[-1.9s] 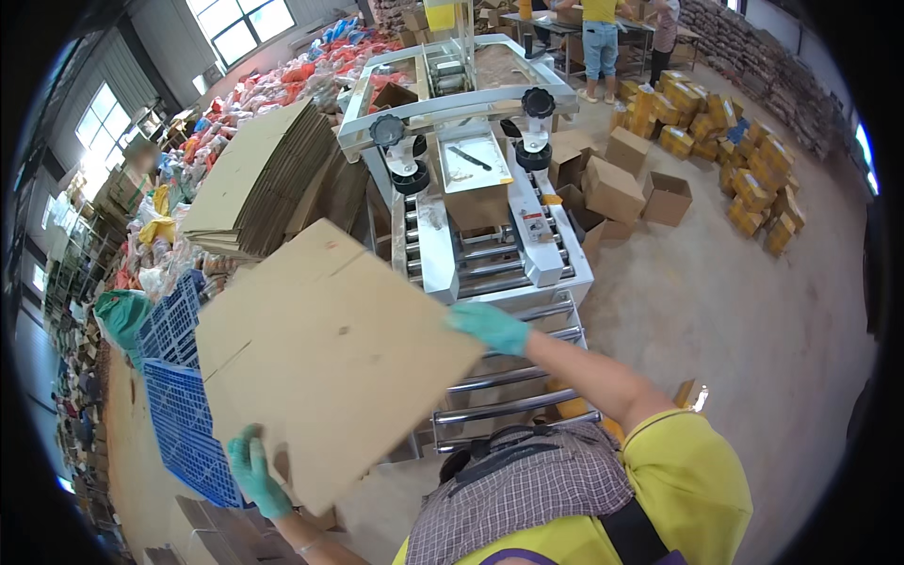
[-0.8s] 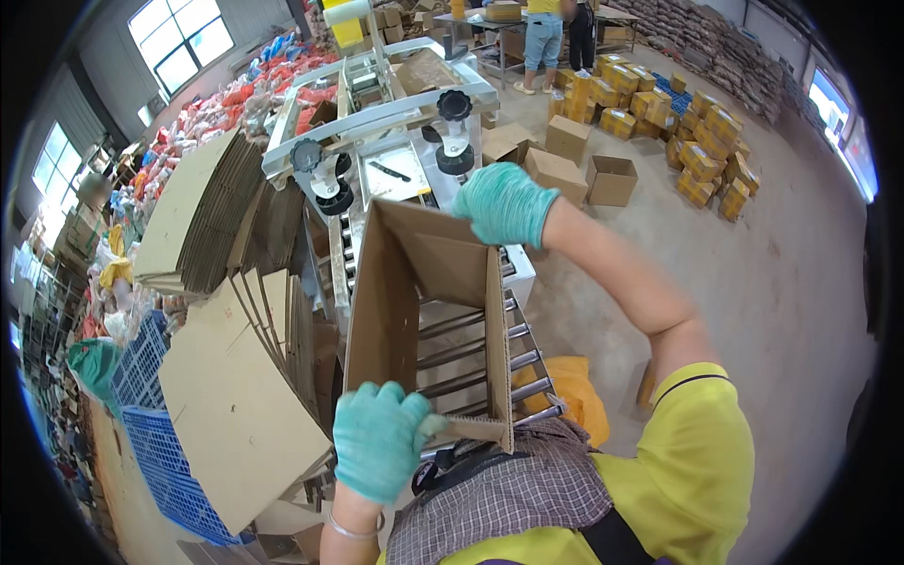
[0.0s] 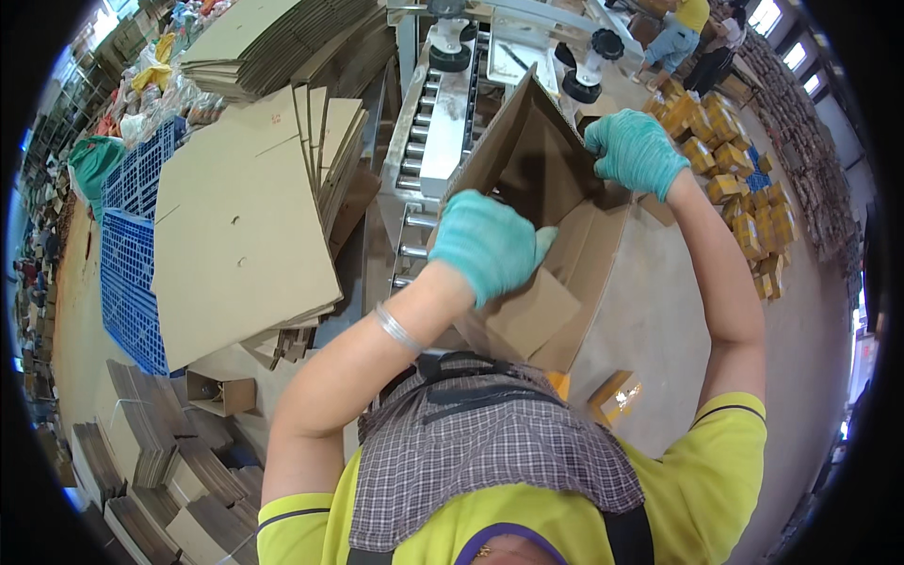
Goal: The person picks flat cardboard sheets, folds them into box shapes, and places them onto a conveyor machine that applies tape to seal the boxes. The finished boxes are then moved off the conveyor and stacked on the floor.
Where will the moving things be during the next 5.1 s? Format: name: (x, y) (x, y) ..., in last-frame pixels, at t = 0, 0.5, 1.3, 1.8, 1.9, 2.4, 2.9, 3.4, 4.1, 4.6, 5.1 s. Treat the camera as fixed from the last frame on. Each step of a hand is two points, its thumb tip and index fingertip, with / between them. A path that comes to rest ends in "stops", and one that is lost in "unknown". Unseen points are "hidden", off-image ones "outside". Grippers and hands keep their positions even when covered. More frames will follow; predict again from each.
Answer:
brown cardboard box: (544, 226) (495, 233) (512, 104) (512, 104) (512, 104) hidden hidden hidden hidden hidden hidden
brown cardboard box: (240, 233) (240, 233) (240, 233) (270, 217) (301, 219) (541, 164) (540, 163) (513, 186) (501, 224) (514, 140) (511, 110)
left hand: (547, 241)/(498, 256) (458, 188)/(448, 124) (412, 182)/(401, 142) (188, 293)/(180, 297) (193, 296)/(189, 290) (605, 332)/(624, 236) (593, 339)/(622, 233) (489, 323)/(437, 285) (544, 331)/(545, 259) (473, 177)/(469, 138) (184, 265)/(172, 290)
right hand: (606, 158)/(604, 150) (510, 120)/(511, 99) (573, 185)/(591, 165) (362, 213)/(385, 219) (430, 212)/(429, 223) (559, 163)/(546, 115) (533, 165)/(521, 117) (594, 116)/(592, 73) (529, 105)/(533, 83) (566, 182)/(583, 163) (318, 220)/(331, 226)

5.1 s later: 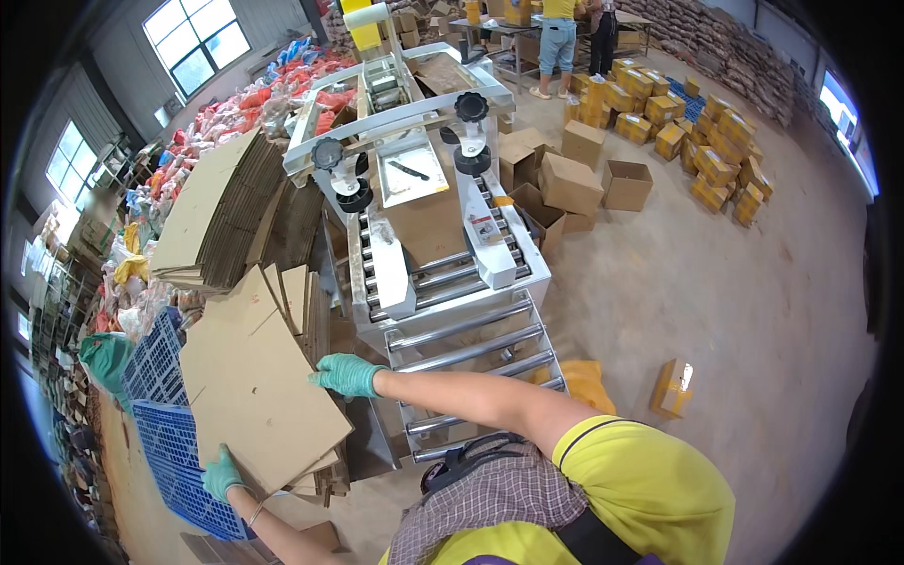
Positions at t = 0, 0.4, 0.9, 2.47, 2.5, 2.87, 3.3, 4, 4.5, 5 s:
brown cardboard box: (261, 384) (362, 366) (452, 305) (436, 294) (436, 292) (442, 295) (507, 300) (446, 336) (424, 302) (422, 243)
left hand: (221, 446)/(218, 468) (316, 433)/(306, 418) (516, 416)/(492, 317) (528, 386)/(510, 314) (528, 386)/(509, 314) (521, 391)/(502, 324) (523, 329)/(484, 261) (433, 361)/(417, 352) (488, 352)/(469, 311) (207, 418)/(195, 437)
right hand: (311, 382)/(326, 381) (467, 351)/(467, 351) (410, 279)/(412, 217) (413, 235)/(402, 217) (404, 233)/(393, 217) (421, 222)/(411, 192) (417, 223)/(407, 205) (490, 268)/(478, 265) (456, 255)/(450, 228) (399, 340)/(398, 328)

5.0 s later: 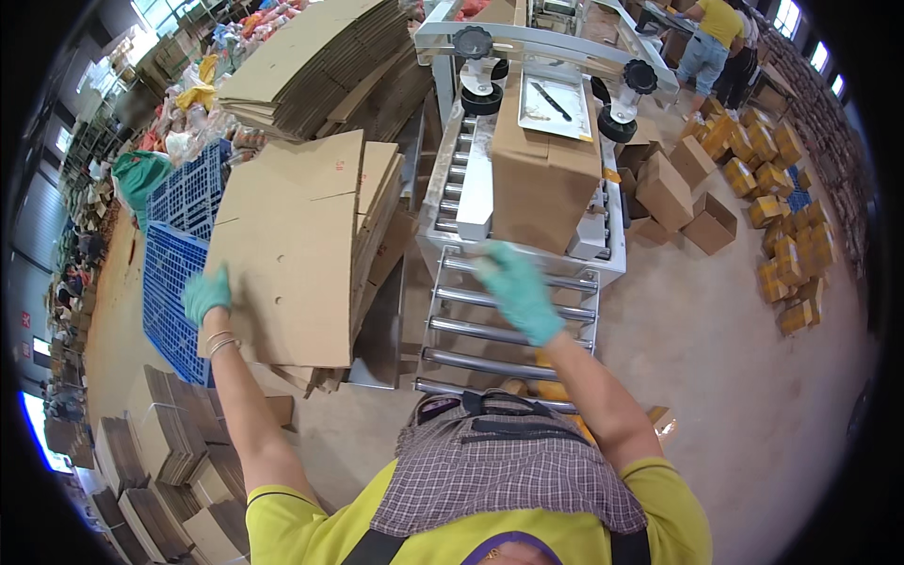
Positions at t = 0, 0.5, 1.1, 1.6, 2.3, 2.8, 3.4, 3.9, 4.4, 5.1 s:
brown cardboard box: (287, 254) (451, 258) (555, 245) (540, 280) (562, 234) (498, 270) (512, 256) (525, 41) stops
left hand: (224, 264)/(204, 280) (375, 339)/(371, 275) (522, 363)/(503, 332) (479, 297)/(456, 232) (551, 322)/(538, 280) (516, 324)/(507, 318) (523, 307)/(510, 295) (568, 259)/(563, 223) (556, 412)/(548, 389) (538, 386)/(517, 387)
right hand: (474, 267)/(476, 252) (532, 316)/(519, 321) (604, 169)/(623, 102) (513, 188)/(515, 139) (616, 189)/(623, 171) (581, 135)/(581, 124) (581, 244)/(581, 213) (642, 307)/(643, 294) (624, 420)/(626, 409) (719, 397)/(720, 392)

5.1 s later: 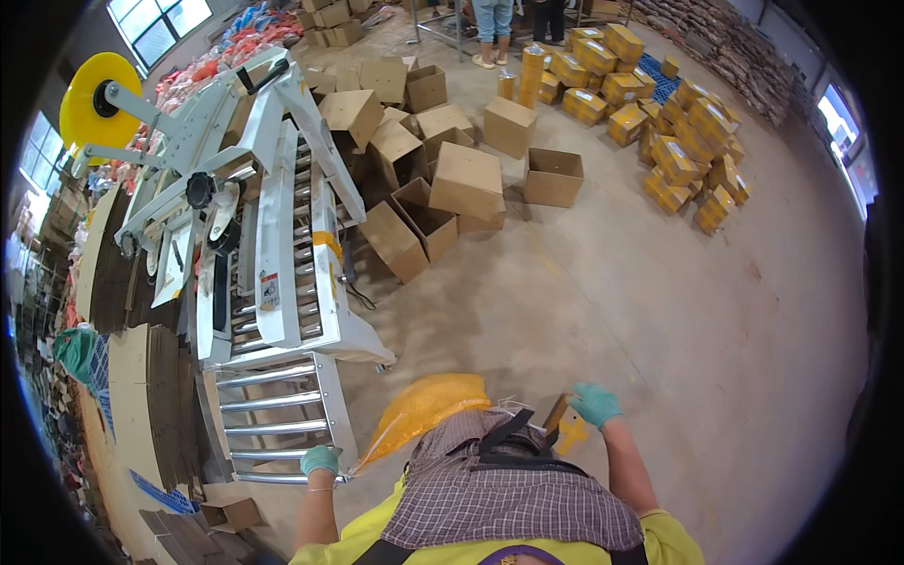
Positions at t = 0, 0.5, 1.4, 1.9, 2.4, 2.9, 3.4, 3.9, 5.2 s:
brown cardboard box: (261, 123) (261, 123) (261, 123) (261, 123) (261, 123) (261, 123) (261, 123) (279, 123) hidden
brown cardboard box: (466, 181) (466, 181) (466, 181) (466, 181) (466, 181) (464, 138) (489, 121) (489, 121) hidden
left hand: (342, 451)/(328, 455) (347, 462)/(336, 466) (322, 217)/(306, 214) (309, 143)/(286, 146) (299, 179)/(285, 199) (294, 158)/(283, 177) (355, 156)/(348, 161) (275, 120)/(264, 143) (332, 143)/(325, 142)
right hand: (567, 402)/(574, 390) (491, 330)/(488, 324) (465, 184)/(468, 182) (439, 172)/(444, 176) (478, 155)/(482, 161) (455, 118)/(457, 122) (492, 130)/(495, 136) (502, 137)/(504, 140) (451, 130)/(451, 136)

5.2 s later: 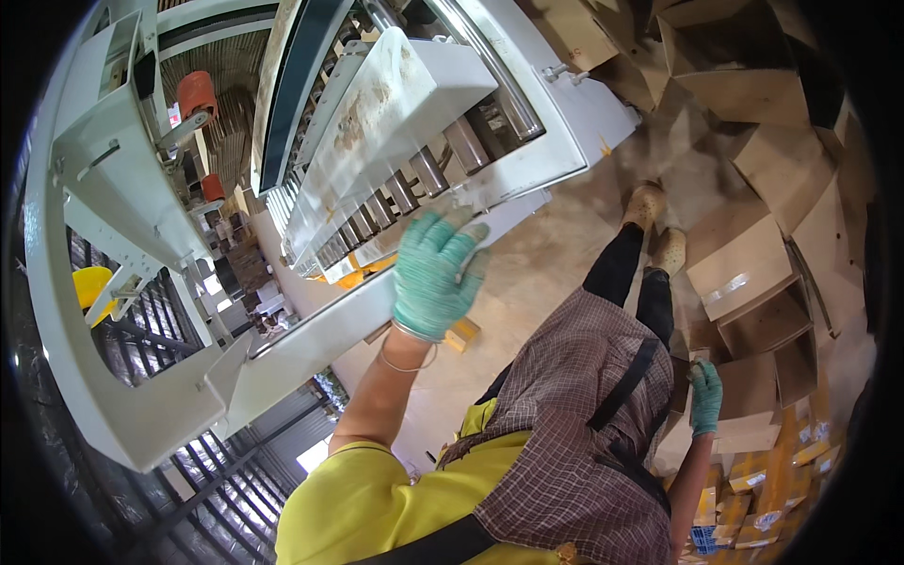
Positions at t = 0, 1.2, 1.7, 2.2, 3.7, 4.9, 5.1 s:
black utility knife: hidden hidden (223, 224) (207, 329) hidden hidden hidden
left hand: (479, 251)/(481, 229) (209, 370)/(202, 365) (225, 231)/(224, 222) (210, 328)/(216, 329) (211, 397)/(207, 397) (218, 405)/(195, 371) (212, 408)/(196, 376)
right hand: (696, 370)/(697, 361) (557, 248)/(556, 235) (526, 269)/(525, 249) (475, 294)/(484, 272) (218, 158)/(218, 160) (197, 184)/(195, 183) (199, 190)/(200, 190)

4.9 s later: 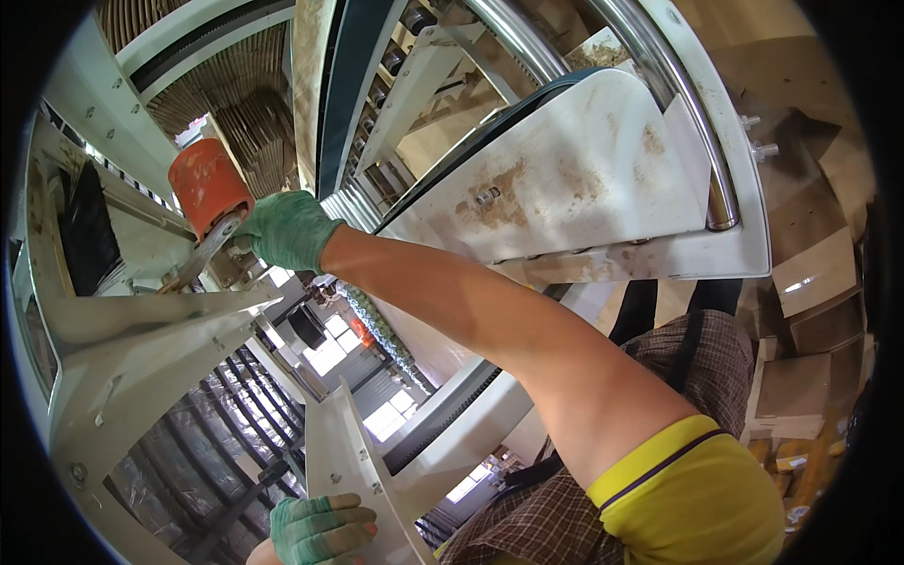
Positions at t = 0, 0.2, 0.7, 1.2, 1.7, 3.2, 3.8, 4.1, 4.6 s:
left hand: (390, 559)/(362, 548) (383, 560)/(359, 545) (377, 561)/(358, 544) outside/(366, 549) outside/(366, 546) (372, 555)/(362, 547) (373, 554)/(363, 548) (371, 551)/(362, 546) (373, 558)/(358, 547)
right hand: (243, 244)/(240, 240) (247, 251)/(249, 248) (246, 250)/(255, 251) (268, 227)/(276, 229) (272, 284)/(260, 271) (256, 279)/(253, 268) (225, 268)/(238, 254) (277, 211)/(283, 215) (236, 251)/(244, 236)

